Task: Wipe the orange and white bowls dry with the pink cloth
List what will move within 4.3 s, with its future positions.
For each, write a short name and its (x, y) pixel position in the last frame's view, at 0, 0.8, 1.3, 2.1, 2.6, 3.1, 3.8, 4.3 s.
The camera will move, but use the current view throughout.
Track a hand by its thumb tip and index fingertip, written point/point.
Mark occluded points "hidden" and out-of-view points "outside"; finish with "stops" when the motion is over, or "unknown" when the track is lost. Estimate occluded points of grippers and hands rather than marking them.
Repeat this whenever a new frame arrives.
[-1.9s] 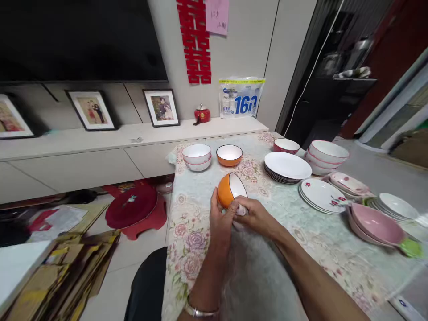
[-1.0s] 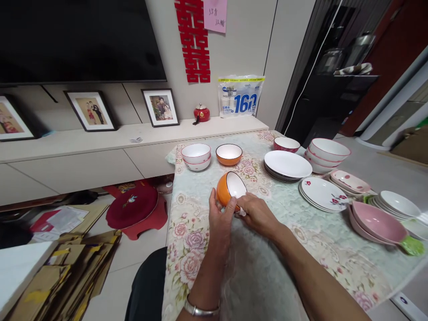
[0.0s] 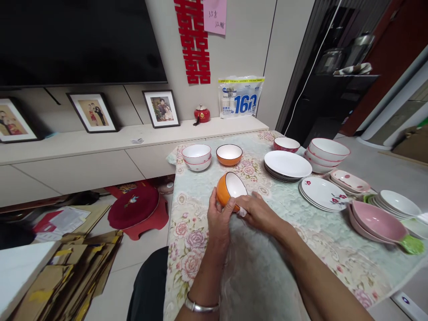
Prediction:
orange bowl with white inside: (231, 190) (231, 191) (231, 191) (233, 191) (233, 192) (236, 197) (239, 206) (241, 207)
pink cloth: (241, 212) (240, 212) (242, 211) (240, 209) (240, 211) (250, 222) (243, 202) (242, 200)
left hand: (232, 196)/(217, 186) (231, 196)/(214, 187) (232, 196)/(215, 187) (234, 196)/(220, 186) (233, 196)/(217, 187) (231, 196)/(222, 187) (238, 201)/(235, 191) (238, 200)/(238, 190)
right hand: (239, 211)/(233, 212) (240, 211)/(233, 214) (239, 208)/(236, 211) (233, 208)/(230, 210) (234, 209)/(232, 213) (250, 222)/(238, 220) (247, 202)/(244, 201) (242, 200)/(240, 199)

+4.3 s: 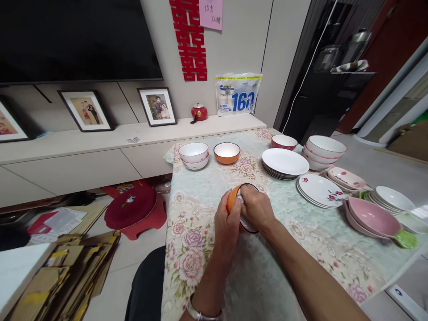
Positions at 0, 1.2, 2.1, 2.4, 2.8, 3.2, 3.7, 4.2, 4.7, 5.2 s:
orange bowl with white inside: (239, 205) (231, 200) (237, 202) (236, 206) (239, 210) (242, 206) (246, 209) (253, 212) (257, 225) (248, 211)
pink cloth: (240, 198) (239, 198) (249, 187) (244, 190) (236, 201) (257, 202) (263, 197) (272, 213) (262, 208) (269, 210)
left hand: (236, 199)/(236, 188) (223, 195)/(215, 188) (237, 201)/(224, 188) (232, 200)/(224, 189) (244, 209)/(238, 193) (240, 215)/(234, 191) (247, 216)/(242, 191) (253, 222)/(243, 189) (259, 225)/(239, 188) (250, 219)/(223, 187)
right hand: (240, 198)/(239, 197) (245, 192)/(242, 193) (251, 191)/(246, 182) (247, 192)/(243, 178) (245, 207)/(239, 206) (255, 180)/(254, 189) (254, 191)/(254, 194) (255, 185)/(258, 192) (249, 208)/(251, 211) (251, 182)/(249, 193)

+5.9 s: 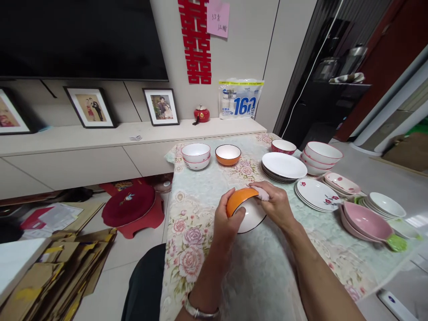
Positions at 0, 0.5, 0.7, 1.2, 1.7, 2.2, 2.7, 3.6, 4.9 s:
orange bowl with white inside: (245, 210) (238, 209) (235, 207) (237, 227) (235, 223) (233, 221) (228, 221) (225, 217) (225, 217)
pink cloth: (261, 193) (255, 192) (249, 196) (248, 206) (249, 216) (249, 216) (249, 211) (225, 242) (222, 232)
left hand: (243, 207)/(236, 190) (233, 201)/(223, 190) (225, 199)/(219, 190) (229, 219)/(224, 204) (216, 220)/(220, 204) (218, 221)/(219, 204) (220, 220)/(215, 203) (215, 217)/(209, 205) (212, 217)/(210, 203)
right hand: (256, 195)/(248, 187) (244, 194)/(242, 191) (242, 197)/(244, 202) (238, 211)/(239, 209) (248, 203)/(238, 196) (252, 201)/(238, 195) (245, 209)/(243, 201) (223, 252)/(213, 240) (226, 242)/(218, 241)

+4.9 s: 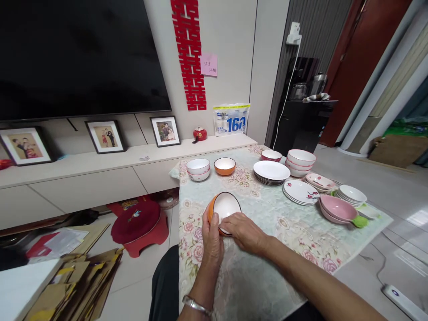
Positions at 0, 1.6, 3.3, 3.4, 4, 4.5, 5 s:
orange bowl with white inside: (225, 212) (231, 214) (229, 213) (230, 213) (233, 213) (234, 214) (231, 203)
pink cloth: (223, 226) (222, 226) (220, 224) (219, 220) (239, 203) (251, 193) (223, 207)
left hand: (214, 211)/(212, 203) (214, 210)/(226, 210) (211, 211)/(222, 212) (210, 210)/(221, 210) (215, 212)/(219, 205) (220, 212)/(222, 206) (229, 217)/(227, 213)
right hand: (227, 233)/(221, 233) (223, 225)/(218, 227) (219, 240)/(222, 229) (217, 235)/(223, 227) (245, 193)/(236, 197) (248, 195)/(248, 200) (228, 213)/(222, 208)

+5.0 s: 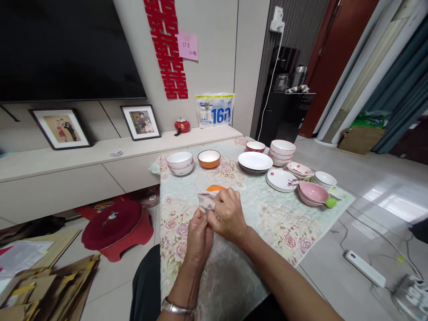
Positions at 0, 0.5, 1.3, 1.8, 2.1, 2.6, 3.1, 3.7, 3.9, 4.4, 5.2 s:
orange bowl with white inside: (215, 196) (214, 206) (219, 206) (219, 208) (212, 202) (213, 196) (213, 202) (215, 209) (217, 207) (228, 204) (231, 207)
pink cloth: (207, 201) (216, 194) (221, 183) (212, 181) (229, 195) (199, 201) (235, 185) (207, 189) (214, 182) (199, 202) hidden
left hand: (213, 211)/(211, 206) (208, 211)/(205, 208) (217, 213)/(217, 209) (212, 211)/(212, 206) (201, 206)/(201, 197) (207, 211)/(204, 198) (205, 208)/(199, 194) (217, 213)/(214, 198) (218, 215)/(213, 197) (223, 217)/(222, 205) (227, 221)/(230, 205)
right hand: (212, 207)/(205, 202) (220, 203)/(210, 192) (221, 182)/(222, 191) (215, 181)/(218, 192) (230, 182)/(224, 188) (205, 207)/(200, 197) (233, 185)/(226, 186) (216, 187)/(210, 185) (223, 181)/(216, 181) (204, 205)/(200, 200) (232, 182)/(231, 191)

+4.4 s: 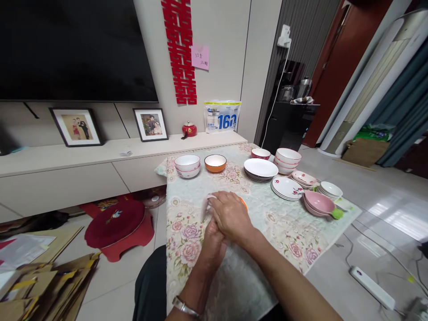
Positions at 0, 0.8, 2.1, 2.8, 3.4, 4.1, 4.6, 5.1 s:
orange bowl with white inside: (235, 209) (238, 212) (235, 213) (225, 217) (226, 209) (224, 209) (232, 221) (232, 215)
pink cloth: (207, 205) hidden hidden (216, 194) (253, 226) (219, 215) (222, 214) (231, 227)
left hand: (231, 221)/(229, 210) (234, 225)/(236, 210) (224, 221)/(229, 208) (224, 220)/(225, 208) (205, 208)/(211, 199) (213, 209)/(216, 200) (217, 212)/(227, 204) (220, 213)/(226, 202)
right hand: (211, 208)/(207, 204) (239, 187)/(237, 196) (241, 187)/(239, 196) (225, 199)/(216, 195) (244, 200)/(237, 200) (222, 231)/(214, 224) (222, 215)/(221, 218) (224, 218)/(222, 223)

